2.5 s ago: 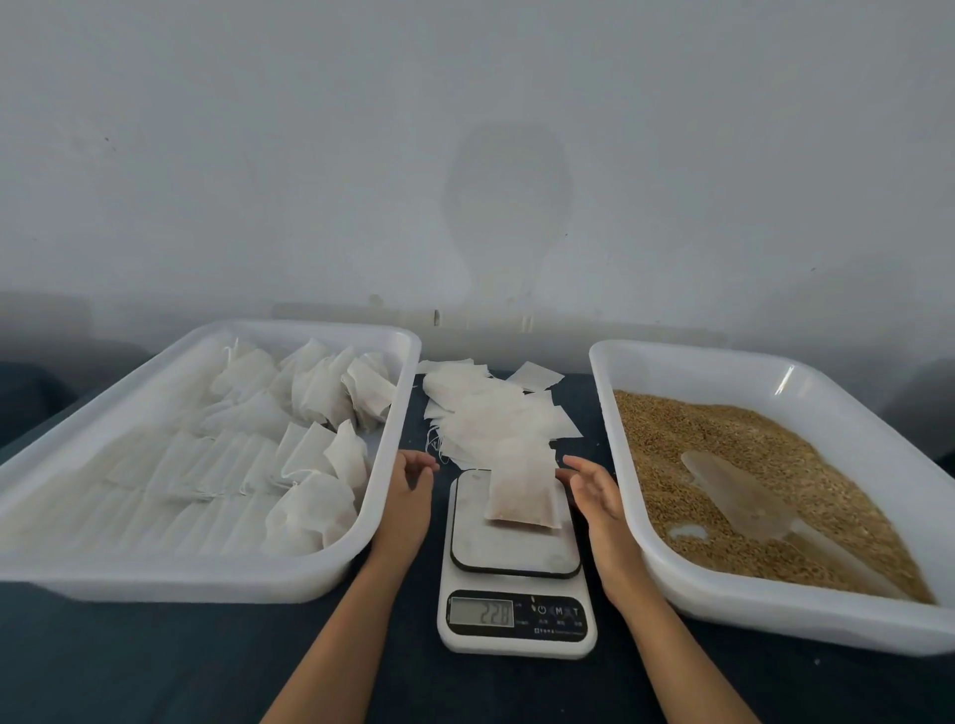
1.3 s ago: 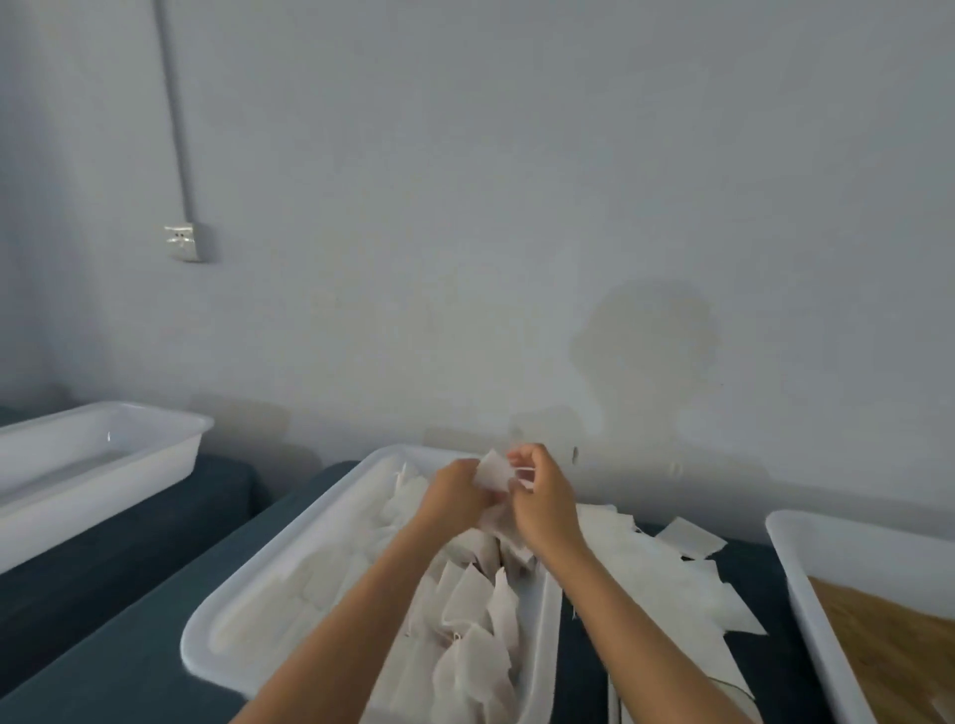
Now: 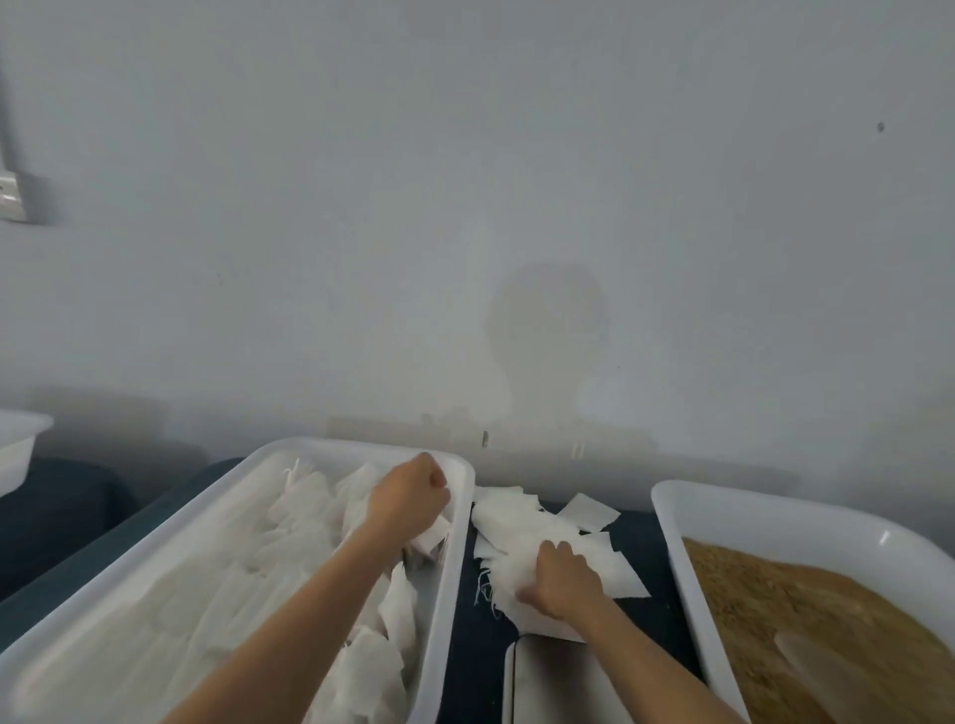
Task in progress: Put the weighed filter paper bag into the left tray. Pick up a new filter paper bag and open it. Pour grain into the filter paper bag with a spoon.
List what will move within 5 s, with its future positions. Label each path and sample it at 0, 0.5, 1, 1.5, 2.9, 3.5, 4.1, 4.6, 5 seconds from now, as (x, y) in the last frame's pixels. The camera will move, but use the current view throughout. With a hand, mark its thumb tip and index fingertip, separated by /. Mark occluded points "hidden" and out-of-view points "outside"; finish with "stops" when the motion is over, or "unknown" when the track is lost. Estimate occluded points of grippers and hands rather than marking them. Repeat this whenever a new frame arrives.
white filter paper bag: hidden (544, 534) (811, 590) (846, 633) (848, 650) (834, 670) (767, 563) (773, 556) (776, 631)
clear plastic scoop: (839, 687) (839, 687) (839, 687) (839, 687) (839, 687) outside (891, 713) (805, 678) (954, 664)
left hand: (437, 482)/(436, 478) (464, 503)/(469, 498) (789, 545)/(779, 567) (812, 592)/(808, 612) (819, 623)/(843, 643) (822, 618)/(821, 633) (736, 557)/(744, 553) (750, 550)/(749, 537) (743, 583)/(777, 575)
right hand: (521, 586)/(540, 557) (570, 545)/(553, 553) (794, 538)/(816, 575) (858, 612)/(864, 635) (852, 628)/(880, 671) outside outside/(948, 691) (838, 684)/(843, 679) outside

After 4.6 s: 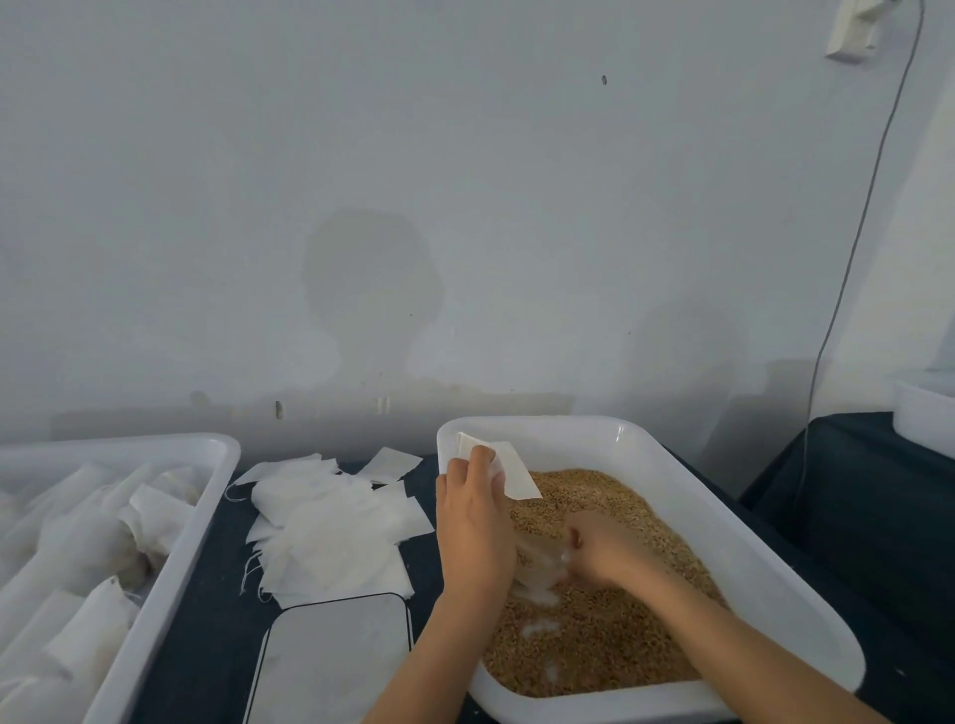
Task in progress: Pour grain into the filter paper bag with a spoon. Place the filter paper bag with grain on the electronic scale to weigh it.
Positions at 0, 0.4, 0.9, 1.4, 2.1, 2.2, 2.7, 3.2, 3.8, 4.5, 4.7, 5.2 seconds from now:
white filter paper bag: (507, 469) (515, 532) (544, 550) (557, 535) (532, 563) (534, 557) (539, 531) (552, 518) (393, 518) (340, 616) (340, 625) (340, 625)
clear plastic scoop: (548, 563) (636, 519) (655, 529) (631, 505) (637, 520) (642, 523) (620, 569) (600, 569) stops
left hand: (488, 467)/(490, 456) (491, 498)/(519, 484) (553, 540)/(552, 531) (564, 537)/(556, 524) (538, 519)/(539, 518) (533, 511)/(536, 513) (531, 489)/(524, 497) (529, 481)/(522, 473) (367, 485)/(369, 516) (314, 590)/(302, 601) (272, 582)/(269, 568) (238, 600)/(239, 593)
right hand: (567, 560)/(567, 555) (650, 524)/(669, 519) (682, 543)/(688, 523) (654, 501)/(659, 482) (667, 528)/(679, 518) (665, 539)/(676, 533) (637, 560)/(622, 510) (571, 482)/(576, 487) (427, 454)/(427, 467) (364, 559)/(357, 557) (385, 578)/(387, 544) (409, 591)/(406, 567)

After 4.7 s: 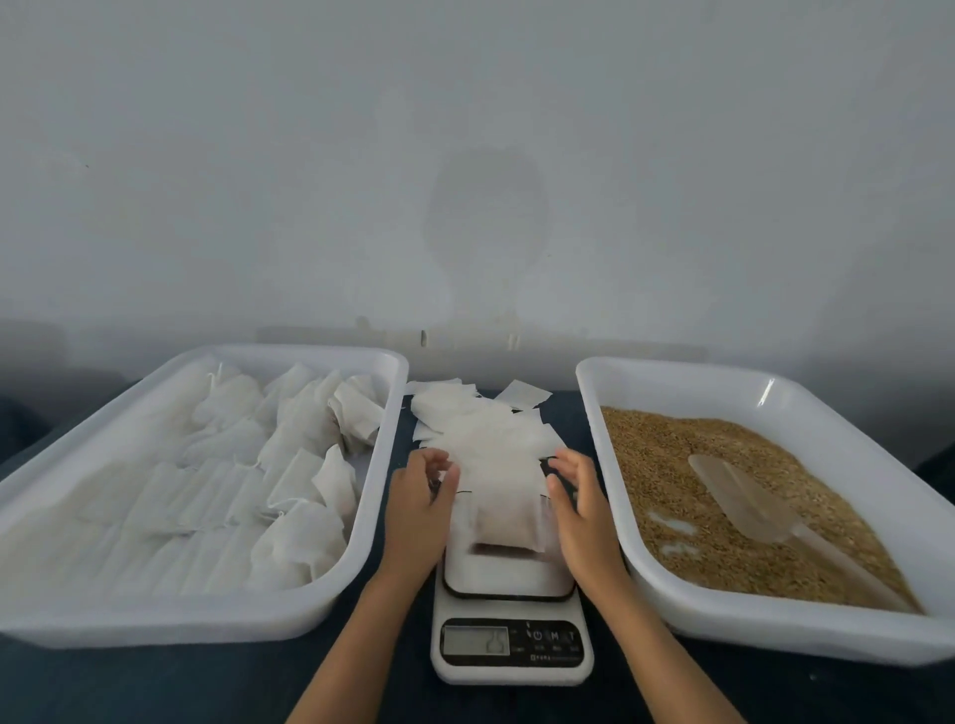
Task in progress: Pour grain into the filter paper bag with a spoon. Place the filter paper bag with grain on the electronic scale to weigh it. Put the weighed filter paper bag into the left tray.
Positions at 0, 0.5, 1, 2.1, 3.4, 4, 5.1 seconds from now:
white filter paper bag: (506, 511) (506, 511) (506, 511) (332, 416) hidden hidden hidden
white filter paper bag: hidden hidden hidden hidden hidden (623, 394) (716, 481)
left hand: (455, 466)/(452, 455) (425, 477)/(427, 472) (440, 474)/(444, 464) (331, 415)/(315, 417) (366, 389)/(373, 391) (602, 382)/(595, 387) (716, 439)/(723, 466)
right hand: (547, 478)/(548, 451) (566, 494)/(561, 474) (551, 488)/(548, 469) (342, 388)/(341, 397) (480, 455)/(486, 435) (630, 373)/(639, 392) (720, 441)/(726, 452)

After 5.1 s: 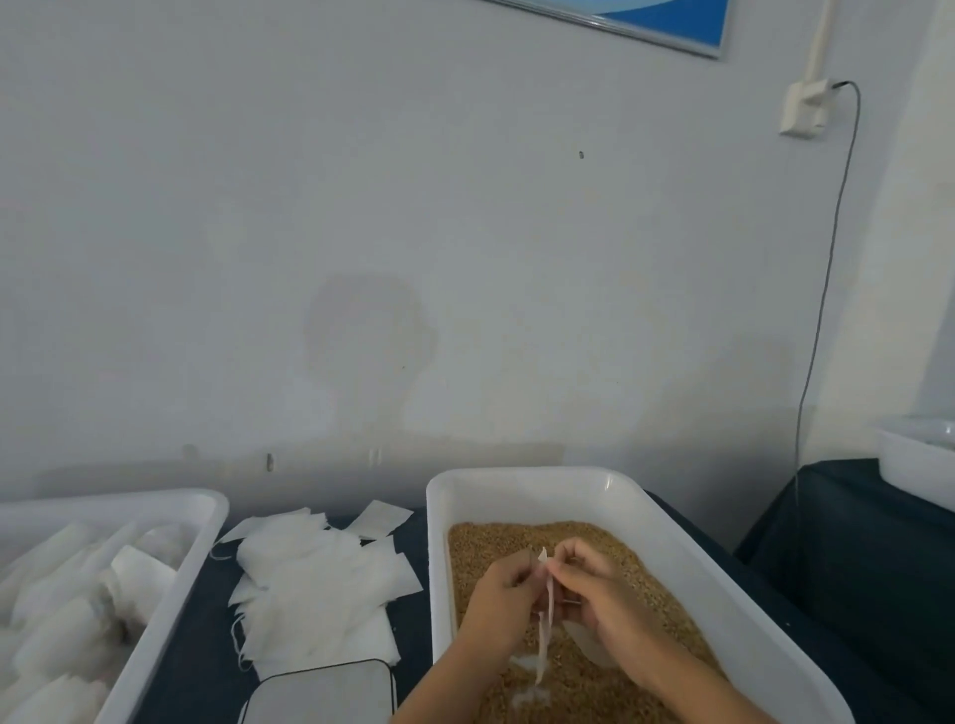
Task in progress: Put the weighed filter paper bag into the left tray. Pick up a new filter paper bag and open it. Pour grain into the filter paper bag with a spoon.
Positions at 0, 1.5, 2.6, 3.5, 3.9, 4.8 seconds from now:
white filter paper bag: (545, 612) (567, 637) (558, 697) (552, 693) (540, 616) (542, 608)
clear plastic scoop: (594, 645) (594, 645) (602, 606) (545, 568) (594, 557) (616, 550)
left hand: (542, 562)/(549, 593) (564, 605)/(541, 611) (539, 639)/(524, 654) (537, 612)/(527, 588) (526, 581)/(534, 577) (530, 594)/(547, 603)
right hand: (544, 565)/(550, 577) (571, 574)/(572, 566) (654, 580)/(640, 592) (560, 563)/(564, 572) (618, 566)/(618, 561) (647, 536)/(638, 522)

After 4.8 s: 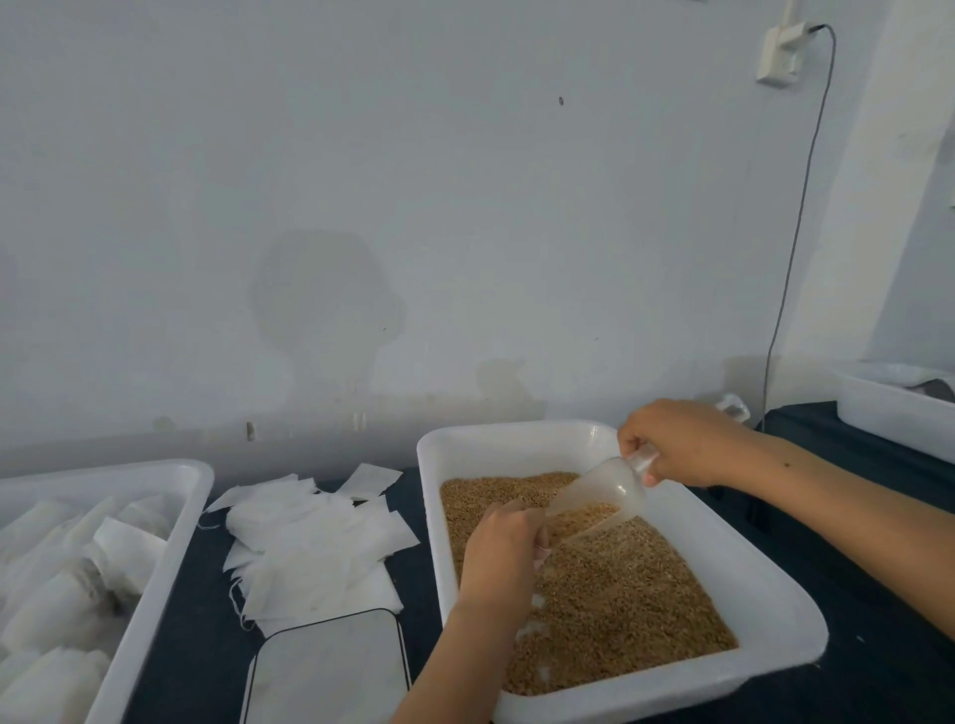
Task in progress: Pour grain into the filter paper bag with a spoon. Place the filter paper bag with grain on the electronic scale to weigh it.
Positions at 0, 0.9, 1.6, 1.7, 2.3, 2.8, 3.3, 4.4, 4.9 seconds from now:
white filter paper bag: (540, 549) (516, 526) (473, 505) (440, 504) (320, 649) (328, 664) (328, 664) (191, 542) (84, 598)
clear plastic scoop: (612, 490) (591, 542) (560, 555) stops
left hand: (529, 537)/(546, 544) (480, 488)/(487, 496) (439, 466)/(444, 471) (403, 458)/(408, 463) (309, 622)/(275, 655) (222, 626)/(225, 609) (221, 639)/(230, 626) (187, 505)/(175, 506) (112, 605)/(77, 589)
right hand: (639, 475)/(630, 462) (615, 535)/(618, 547) (488, 480)/(492, 514) (458, 476)/(463, 513) (358, 594)/(356, 638) (392, 606)/(372, 587) (400, 607)/(382, 591) (227, 480)/(218, 458) (109, 568)/(95, 567)

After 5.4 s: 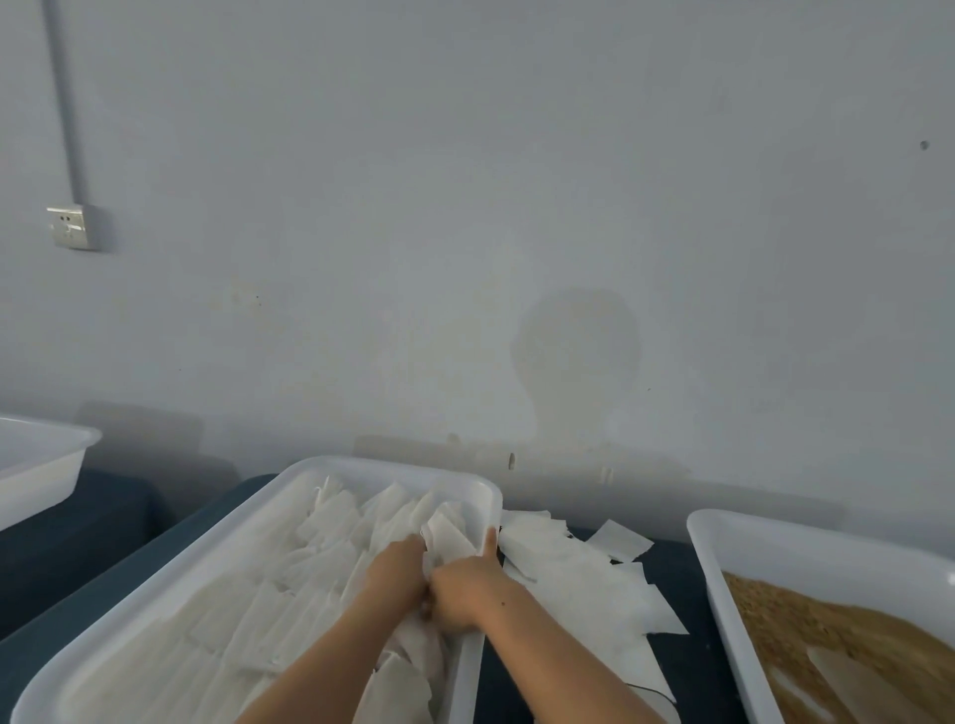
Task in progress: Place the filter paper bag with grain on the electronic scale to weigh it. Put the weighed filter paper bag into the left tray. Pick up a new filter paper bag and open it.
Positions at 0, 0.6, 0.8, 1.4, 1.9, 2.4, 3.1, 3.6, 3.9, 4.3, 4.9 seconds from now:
white filter paper bag: hidden hidden hidden (682, 552) (932, 706) (911, 719) outside (914, 720) outside outside outside
clear plastic scoop: (873, 696) (873, 696) (873, 696) (873, 696) (873, 696) (873, 696) (873, 696) (873, 696) (873, 696) outside (848, 668)
left hand: (423, 568)/(422, 556) (443, 517)/(448, 513) (443, 520)/(452, 518) (639, 516)/(609, 496) (894, 641)/(874, 656) (889, 650)/(916, 697) (861, 679)/(876, 673) (934, 717)/(908, 683) (903, 662)/(889, 655) (864, 674)/(871, 677) outside/(898, 697)
right hand: (437, 598)/(437, 586) (564, 625)/(586, 575) (588, 595)/(584, 595) (686, 529)/(708, 527) (931, 654)/(950, 663) (891, 651)/(883, 700) (918, 707)/outside (925, 691)/outside outside outside (878, 668)/(911, 679)

